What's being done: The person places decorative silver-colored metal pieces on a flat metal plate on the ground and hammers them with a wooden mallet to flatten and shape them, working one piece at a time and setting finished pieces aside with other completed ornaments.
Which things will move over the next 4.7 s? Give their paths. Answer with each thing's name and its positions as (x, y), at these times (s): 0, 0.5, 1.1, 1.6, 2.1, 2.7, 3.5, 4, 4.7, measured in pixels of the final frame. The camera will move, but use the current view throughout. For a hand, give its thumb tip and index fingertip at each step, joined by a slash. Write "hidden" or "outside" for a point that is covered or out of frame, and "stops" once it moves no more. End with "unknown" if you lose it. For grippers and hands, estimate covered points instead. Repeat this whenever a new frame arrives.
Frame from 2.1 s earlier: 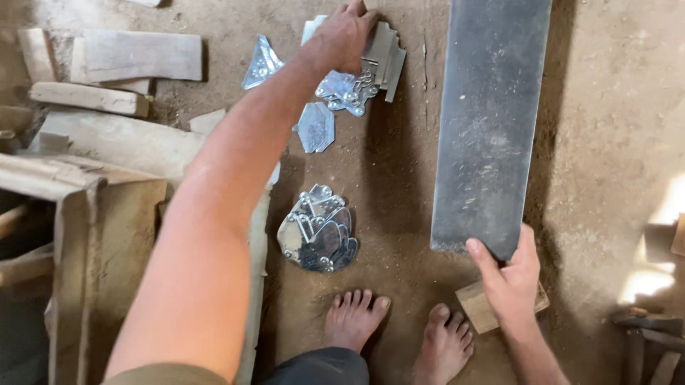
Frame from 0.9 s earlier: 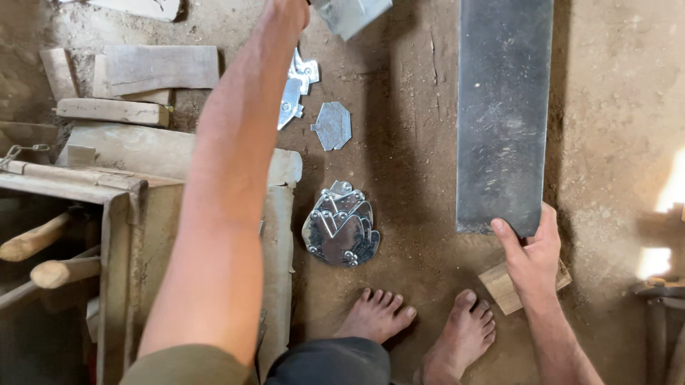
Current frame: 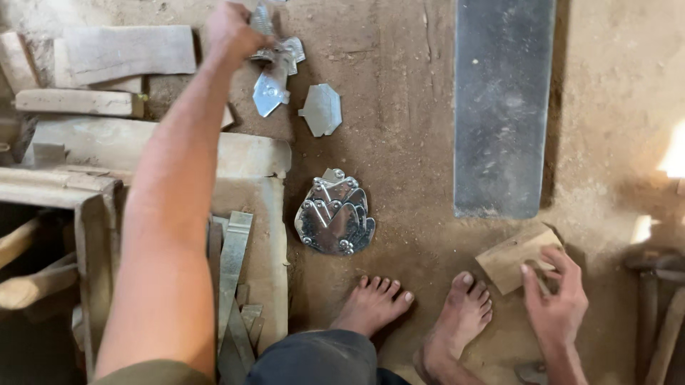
wooden mallet: (518, 260) (525, 273) (548, 292) (590, 218) (570, 201) (534, 155) (598, 200) (544, 176) (636, 232)
silver ornament with flared base and teardrop tip: (274, 45) (385, 138) (500, 180) (509, 191) (495, 178) (500, 181) (485, 159) (481, 161) (439, 236)
left hand: (282, 37)/(252, 10) (346, 112)/(335, 101) (436, 177)/(440, 169) (460, 184)/(453, 152) (477, 181)/(474, 170) (478, 180)/(473, 166) (469, 171)/(470, 165) (473, 171)/(474, 165) (419, 227)/(418, 218)
right hand: (524, 267)/(548, 250) (536, 314)/(559, 302) (552, 335)/(563, 325) (582, 320)/(609, 308) (584, 277)/(604, 256) (562, 248)/(585, 228) (587, 294)/(616, 278) (580, 261)/(602, 237) (602, 327)/(611, 314)

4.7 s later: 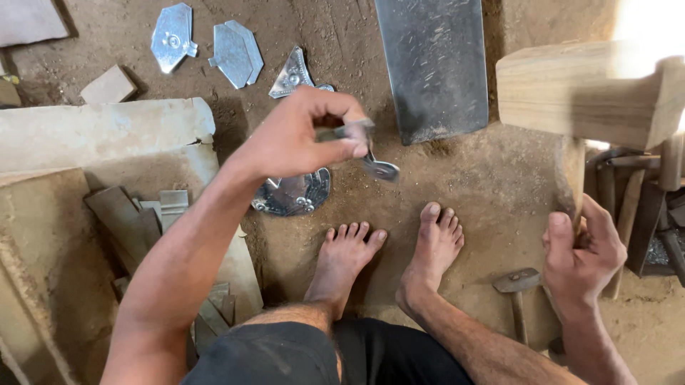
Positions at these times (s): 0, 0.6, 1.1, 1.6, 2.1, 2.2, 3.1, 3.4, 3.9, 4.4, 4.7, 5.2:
wooden mallet: (583, 112) (494, 146) (477, 113) (454, 145) (468, 137) (444, 146) (469, 150) (475, 160) (487, 147) (501, 179) (492, 184) (496, 163)
silver ornament with flared base and teardrop tip: (366, 150) (387, 158) (390, 159) (408, 152) (403, 141) (399, 147) (368, 105) (371, 104) (393, 101) (397, 119) (397, 119) (401, 129)
left hand: (359, 154)/(356, 144) (387, 148)/(396, 133) (391, 149)/(400, 136) (393, 146)/(396, 132) (389, 131)/(392, 120) (390, 128)/(393, 120) (372, 129)/(365, 122) (373, 129)/(367, 123) (386, 123)/(378, 111) (388, 142)/(380, 131) (390, 144)/(381, 139) (393, 153)/(384, 153)
right hand: (560, 215)/(567, 202) (509, 219)/(526, 199) (511, 203)/(524, 178) (506, 213)/(521, 190) (500, 197)/(514, 174) (497, 201)/(511, 177) (508, 216)/(524, 198) (508, 215)/(525, 193) (530, 227)/(542, 212) (526, 238)/(539, 215) (518, 241)/(532, 221) (514, 244)/(530, 219)

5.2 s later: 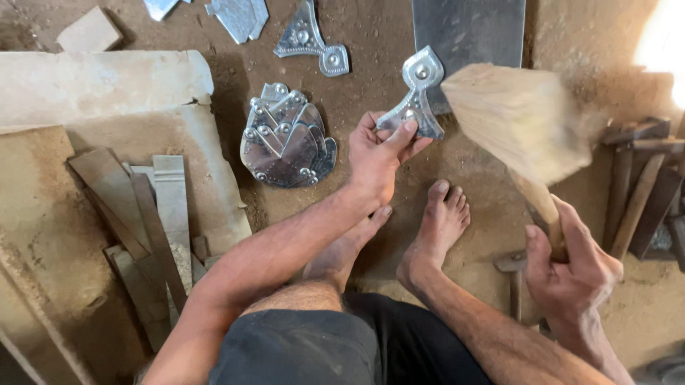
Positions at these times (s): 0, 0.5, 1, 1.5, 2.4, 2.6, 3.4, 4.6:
wooden mallet: (519, 139) (597, 102) (538, 83) (502, 122) (523, 132) (525, 93) (471, 55) (555, 125)
silver ornament with flared base and teardrop tip: (417, 96) (431, 91) (430, 122) (427, 125) (409, 126) (408, 124) (395, 144) (385, 81)
left hand: (407, 123)/(397, 123) (438, 81)/(422, 70) (402, 111)/(406, 98) (408, 113)/(411, 98) (411, 109)/(417, 89) (410, 110)/(416, 90) (387, 149)/(400, 113) (399, 106)/(394, 102)
right hand: (529, 225)/(550, 200) (565, 211)/(578, 194) (539, 197)/(560, 177) (523, 194)/(549, 170) (544, 200)/(557, 176) (543, 194)/(560, 173) (414, 157)/(418, 144) (524, 217)/(527, 221)

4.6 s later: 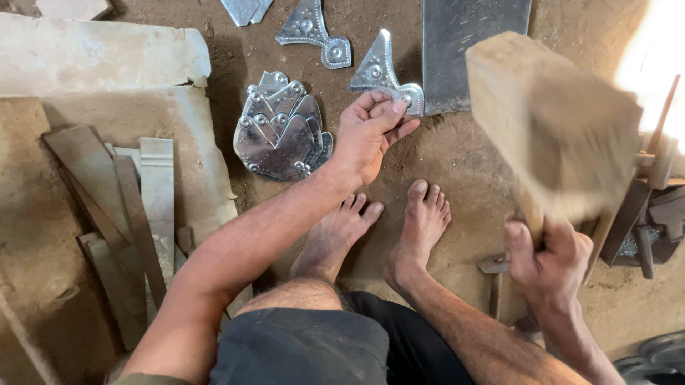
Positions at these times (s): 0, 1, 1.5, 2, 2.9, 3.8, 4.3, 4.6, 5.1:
wooden mallet: (546, 134) (495, 132) (492, 165) (534, 162) (579, 142) (555, 119) (552, 114) (571, 67) (552, 23)
silver ornament with flared base and teardrop tip: (385, 79) (394, 82) (400, 86) (413, 96) (450, 56) (453, 40) (469, 23) (444, 33) (450, 33)
left hand: (398, 105)/(393, 101) (404, 109)/(400, 106) (408, 117)/(403, 113) (414, 126)/(410, 120) (445, 76)/(432, 44) (425, 54)/(477, 37) (456, 40)/outside (450, 37)/(444, 23) (450, 38)/(438, 34)
right hand: (513, 220)/(515, 224) (497, 219)/(512, 232) (507, 230)/(514, 225) (518, 229)/(520, 224) (537, 218)/(518, 231) (521, 201)/(500, 216) (520, 197)/(505, 205) (545, 165)/(565, 146) (530, 143)/(548, 119)

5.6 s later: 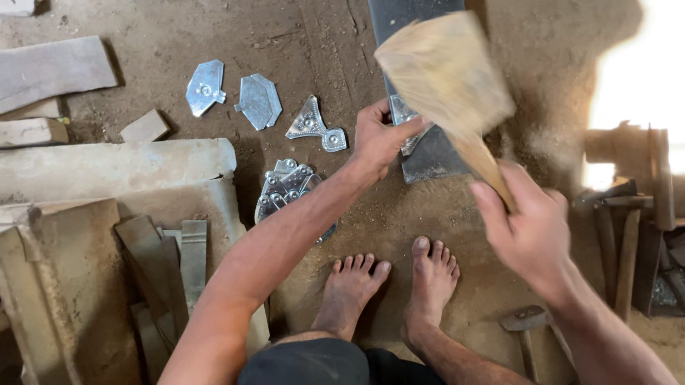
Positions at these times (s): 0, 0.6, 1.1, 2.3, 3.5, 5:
wooden mallet: (452, 94) (485, 134) (454, 188) (544, 98) (564, 134) (512, 176)
silver ornament with flared base and teardrop tip: (410, 123) (408, 144) (433, 116) (425, 109) (406, 116) (398, 194)
left hand: (428, 119)/(422, 106) (424, 117)/(421, 99) (426, 114)/(420, 105) (426, 113)/(405, 103) (412, 117)/(400, 103) (393, 177)/(394, 171)
right hand: (476, 182)/(483, 166) (498, 230)/(504, 205) (494, 260)/(504, 243) (543, 184)/(530, 179) (553, 220)/(539, 215) (520, 259)/(510, 249)

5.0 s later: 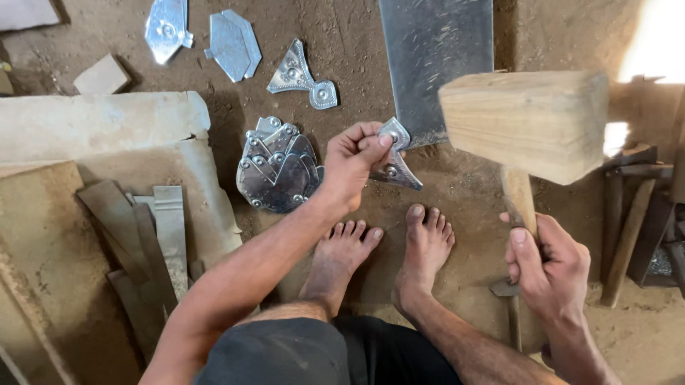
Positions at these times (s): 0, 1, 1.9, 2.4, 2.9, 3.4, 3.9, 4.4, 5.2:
wooden mallet: (522, 139) (476, 172) (572, 139) (585, 120) (551, 97) (573, 139) (465, 160) (555, 138) (546, 149)
silver ornament with flared base and teardrop tip: (393, 156) (390, 147) (422, 104) (425, 78) (426, 77) (370, 115) (380, 119) (389, 107) (384, 99)
left hand: (388, 137)/(390, 130) (397, 140)/(399, 131) (419, 94)/(447, 41) (438, 80)/(401, 39) (438, 75)/(408, 33) (380, 121)/(369, 99) (389, 133)/(381, 104) (396, 108)/(380, 89) (390, 107)/(374, 109)
right hand: (520, 232)/(510, 220) (500, 242)/(514, 239) (543, 227)/(530, 223) (551, 212)/(536, 210) (543, 199)/(534, 196) (547, 224)/(536, 220) (493, 236)/(507, 223) (536, 222)/(528, 224) (522, 206)/(525, 225)

